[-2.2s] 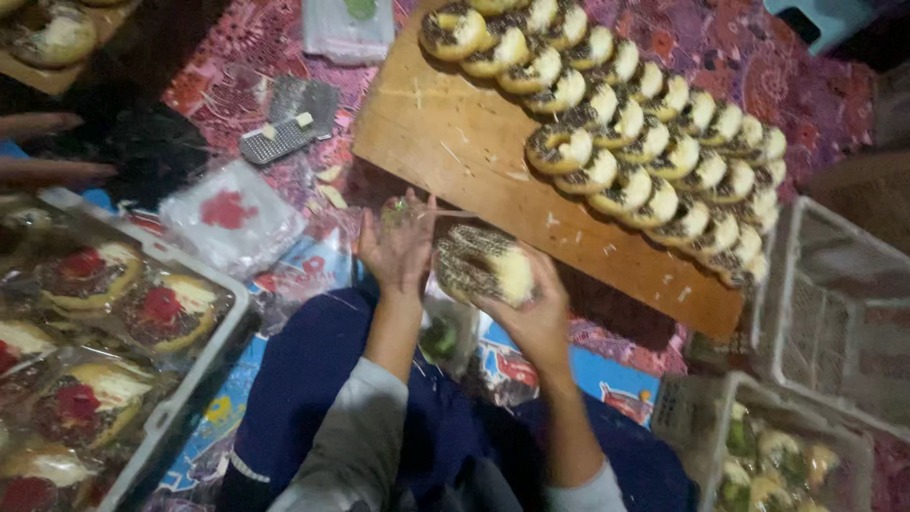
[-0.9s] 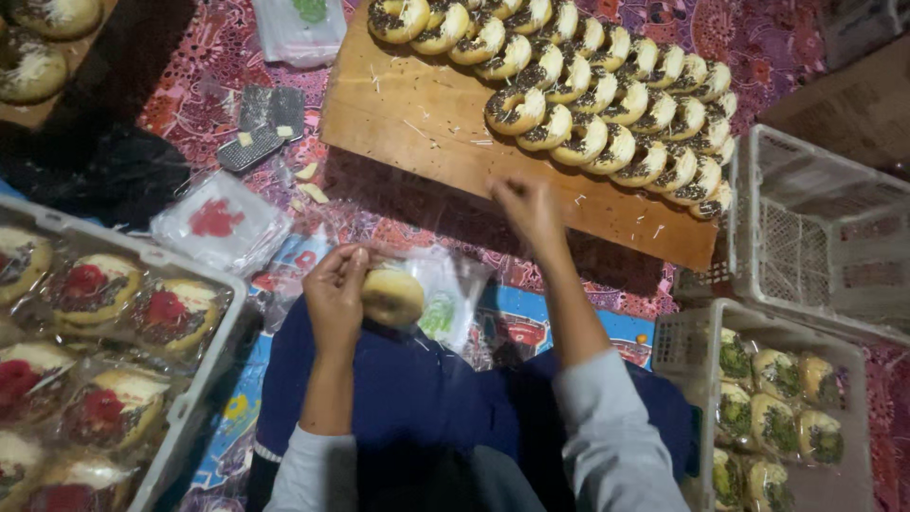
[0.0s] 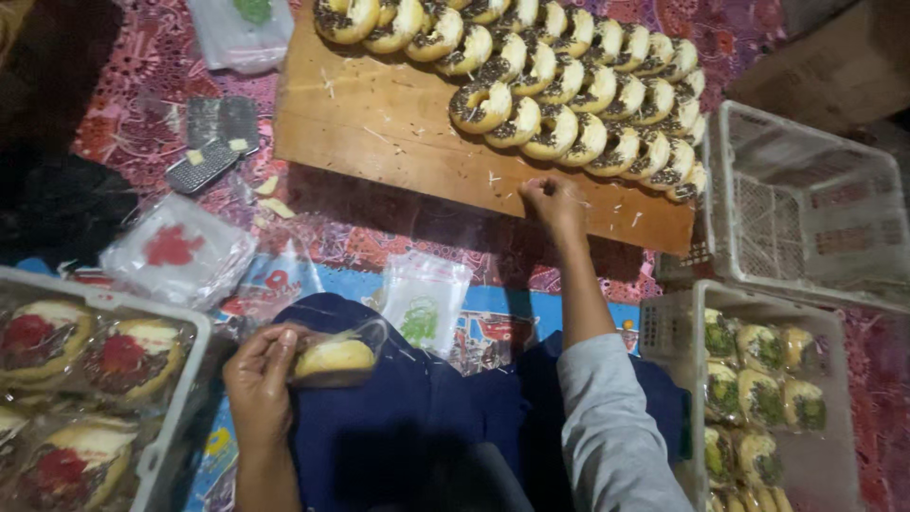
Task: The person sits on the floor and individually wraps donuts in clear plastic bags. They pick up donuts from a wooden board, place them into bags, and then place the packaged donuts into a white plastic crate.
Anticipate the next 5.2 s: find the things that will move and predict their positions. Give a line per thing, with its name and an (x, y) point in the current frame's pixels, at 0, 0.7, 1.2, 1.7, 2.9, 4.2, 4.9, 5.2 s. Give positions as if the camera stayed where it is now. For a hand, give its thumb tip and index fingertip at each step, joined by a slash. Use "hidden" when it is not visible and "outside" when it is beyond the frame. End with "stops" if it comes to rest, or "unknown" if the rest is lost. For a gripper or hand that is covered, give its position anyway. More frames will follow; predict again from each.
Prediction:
chocolate and cheese donut: (334, 360) (332, 369) (300, 377) (293, 381) (303, 334) (499, 287) (494, 293) (494, 293)
clear plastic bag with green print: (337, 356) (331, 367) (298, 373) (291, 377) (303, 334) (499, 287) (494, 293) (494, 293)
clear plastic bag with green print: hidden hidden hidden hidden hidden hidden (449, 276) (443, 240)
left hand: (289, 333)/(300, 333) (306, 337)/(320, 336) (303, 333)/(320, 325) (304, 333)/(316, 320) (320, 365)/(308, 342) (424, 277)/(421, 250) (442, 268)/(434, 238) (415, 226)/(406, 203)
right hand: (524, 186)/(532, 191) (435, 217)/(437, 217) (337, 352)/(324, 338) (334, 351)/(315, 340) (364, 371)/(362, 314) (501, 272)/(513, 267) (448, 259)/(451, 257) (463, 251)/(478, 217)

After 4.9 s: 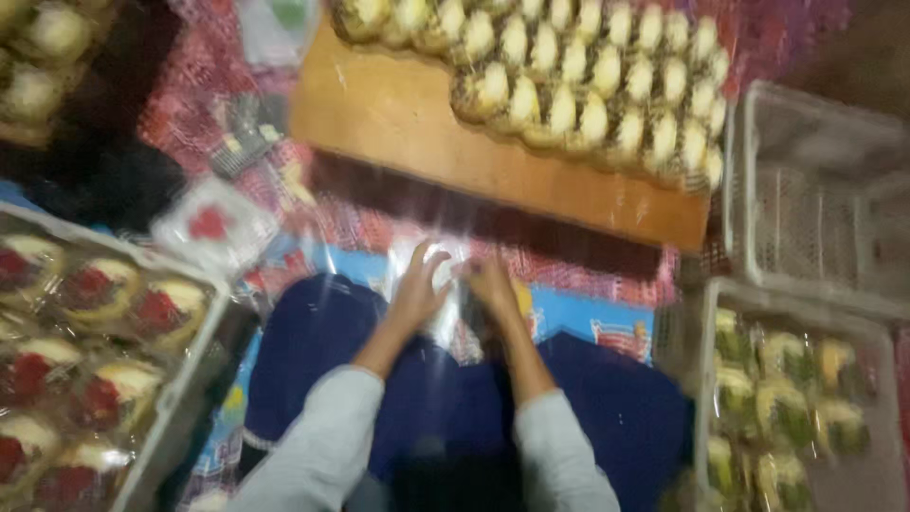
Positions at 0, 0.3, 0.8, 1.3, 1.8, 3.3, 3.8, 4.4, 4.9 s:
chocolate and cheese donut: (479, 91) (479, 91) (479, 91) (479, 91) (491, 113) (304, 370) (309, 359) (316, 363) (321, 367)
clear plastic bag with green print: (452, 282) (438, 243) (436, 223) (436, 215) (380, 210) (309, 365) (310, 356) (322, 345) (327, 357)
left hand: (444, 273)/(438, 243) (417, 229)/(410, 206) (431, 243)/(431, 219) (413, 213)/(421, 192) (346, 188)/(370, 178) (279, 356)/(290, 350) (296, 347)/(298, 337) (314, 347)/(316, 335) (309, 353)/(312, 338)
right hand: (453, 266)/(458, 265) (454, 253)/(469, 221) (422, 241)/(425, 206) (419, 250)/(424, 210) (490, 140)/(528, 91) (320, 372)/(333, 353) (300, 330)/(274, 300) (327, 342)/(303, 312) (342, 361)/(329, 335)

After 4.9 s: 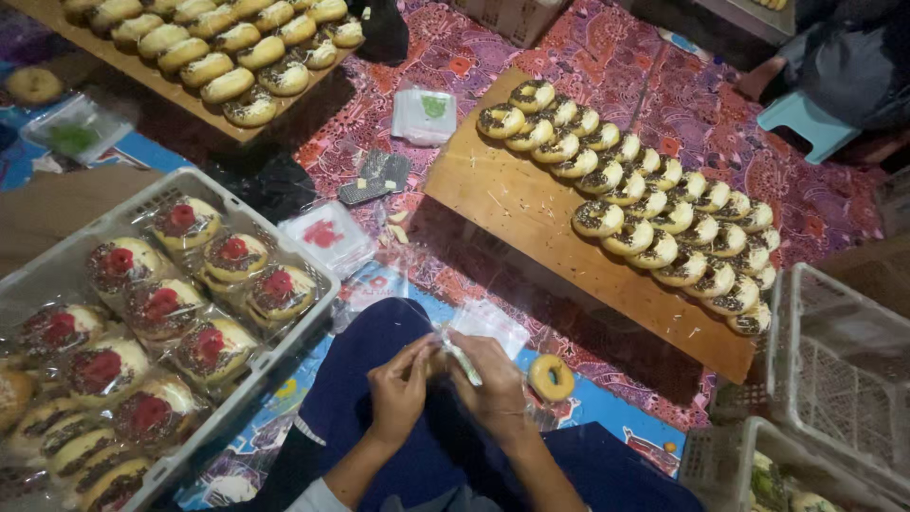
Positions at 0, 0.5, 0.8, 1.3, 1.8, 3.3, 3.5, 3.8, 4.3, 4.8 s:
chocolate and cheese donut: (550, 377) (550, 377) (550, 377) (550, 377) (550, 377) hidden (592, 400) outside outside outside
chocolate and cheese donut: (438, 364) (449, 372) (443, 327) (416, 383) (427, 360) (557, 370) (574, 380) outside outside outside
clear plastic bag with green print: (550, 377) (550, 377) (550, 377) (550, 377) (550, 377) hidden (592, 400) outside outside outside
clear plastic bag with green print: (442, 358) (452, 367) (442, 327) (414, 385) (423, 362) (550, 376) (569, 381) outside outside outside
left hand: (423, 352)/(426, 342) (428, 358)/(434, 350) (427, 342)/(429, 327) (391, 346)/(403, 349) (409, 366)/(402, 378) (578, 367)/(563, 337) (604, 418)/(621, 381) (577, 434)/(590, 414) (472, 348)/(465, 346) (485, 339)/(484, 339)
right hand: (457, 364)/(461, 336) (474, 341)/(481, 309) (448, 386)/(461, 342) (455, 346)/(445, 348) (465, 379)/(465, 383) (627, 370)/(654, 372) (623, 416)/(608, 403) outside outside outside

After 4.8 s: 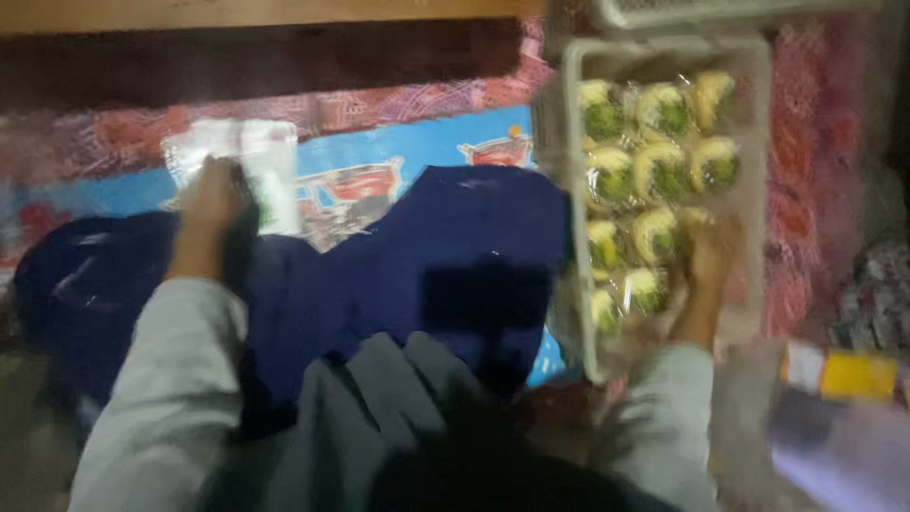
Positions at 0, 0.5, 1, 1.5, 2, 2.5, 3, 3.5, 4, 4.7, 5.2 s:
chocolate and cheese donut: outside outside outside outside outside outside outside outside outside outside (55, 335)
clear plastic bag with green print: hidden (251, 213) (140, 179) (77, 135) (106, 76) (64, 19) outside outside (18, 318) outside (76, 322)
left hand: (230, 177)/(231, 177) (230, 210)/(235, 186) (105, 157)/(95, 143) (69, 128)/(57, 127) (83, 76)/(67, 60) (12, 4)/outside outside (64, 129)/outside outside outside outside/(24, 315)
right hand: (645, 215)/(691, 197) (301, 174)/(303, 133) (152, 144)/(146, 135) (95, 99)/(68, 55) (106, 84)/(70, 54) outside (80, 31)/outside (42, 91)/outside (26, 297)/(48, 272) (78, 213)/(35, 180) (97, 277)/(80, 283)

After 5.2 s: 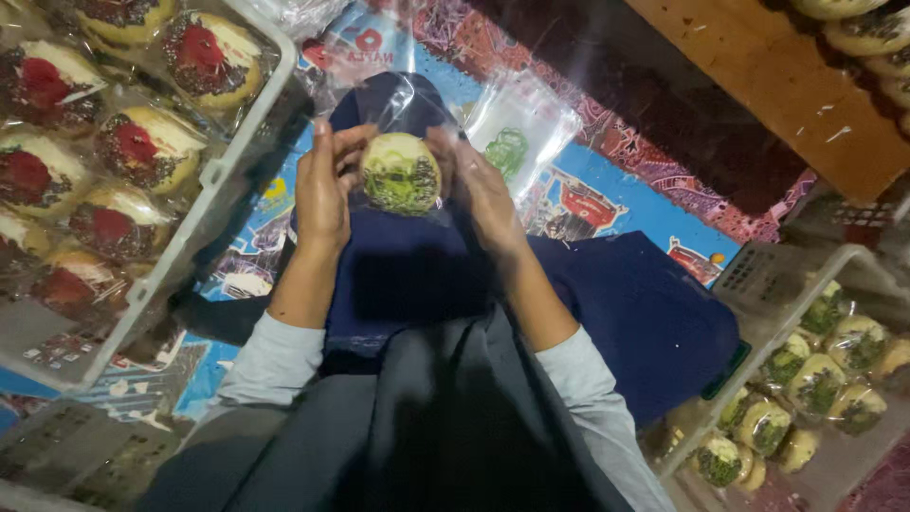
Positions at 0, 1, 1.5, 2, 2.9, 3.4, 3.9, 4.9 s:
chocolate and cheese donut: (401, 172) (582, 168) hidden hidden (589, 168) stops
chocolate and cheese donut: outside outside outside outside outside (574, 36) (576, 54) (439, 170)
clear plastic bag with green print: (401, 168) (583, 168) hidden hidden (589, 168) stops
clear plastic bag with green print: hidden hidden (534, 137) (583, 131) (545, 25) (572, 20) (574, 49) (439, 163)
left hand: (323, 126)/(370, 130) (530, 118)/(539, 91) (531, 125)/(534, 90) (572, 101)/(580, 86) outside outside (558, 161)/(564, 127) (414, 139)/(424, 132)
right hand: (458, 155)/(431, 144) (615, 143)/(608, 144) (543, 119)/(543, 113) (614, 126)/(622, 101) outside (559, 86)/(631, 34) (558, 94)/(617, 35) (475, 126)/(475, 91)

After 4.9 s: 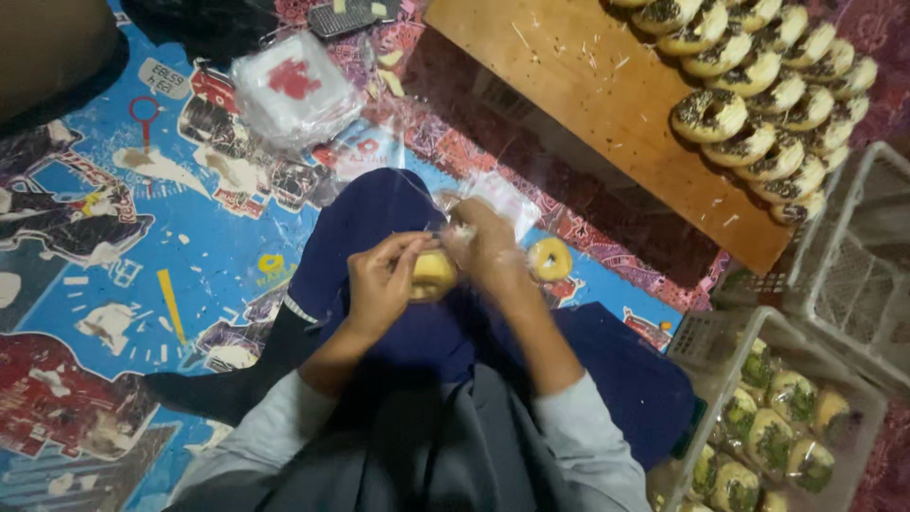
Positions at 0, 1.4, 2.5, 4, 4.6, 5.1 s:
chocolate and cheese donut: (549, 259) (549, 259) (645, 282) outside stops
chocolate and cheese donut: (431, 270) (430, 243) (626, 285) outside outside (632, 298)
clear plastic bag with green print: (549, 259) (549, 259) (645, 282) outside stops
clear plastic bag with green print: (431, 265) (434, 243) (631, 286) outside outside (632, 298)
clear plastic bag with green print: hidden hidden hidden (473, 238) (485, 235) (545, 255)
left hand: (410, 245)/(418, 239) (400, 257)/(396, 270) (570, 242)/(571, 264) (476, 221)/(470, 199) (475, 219)/(470, 216) (529, 242)/(542, 226)
right hand: (460, 233)/(459, 206) (473, 265)/(473, 265) (613, 297)/(673, 271) outside (768, 511)/(806, 492) (563, 243)/(581, 220)

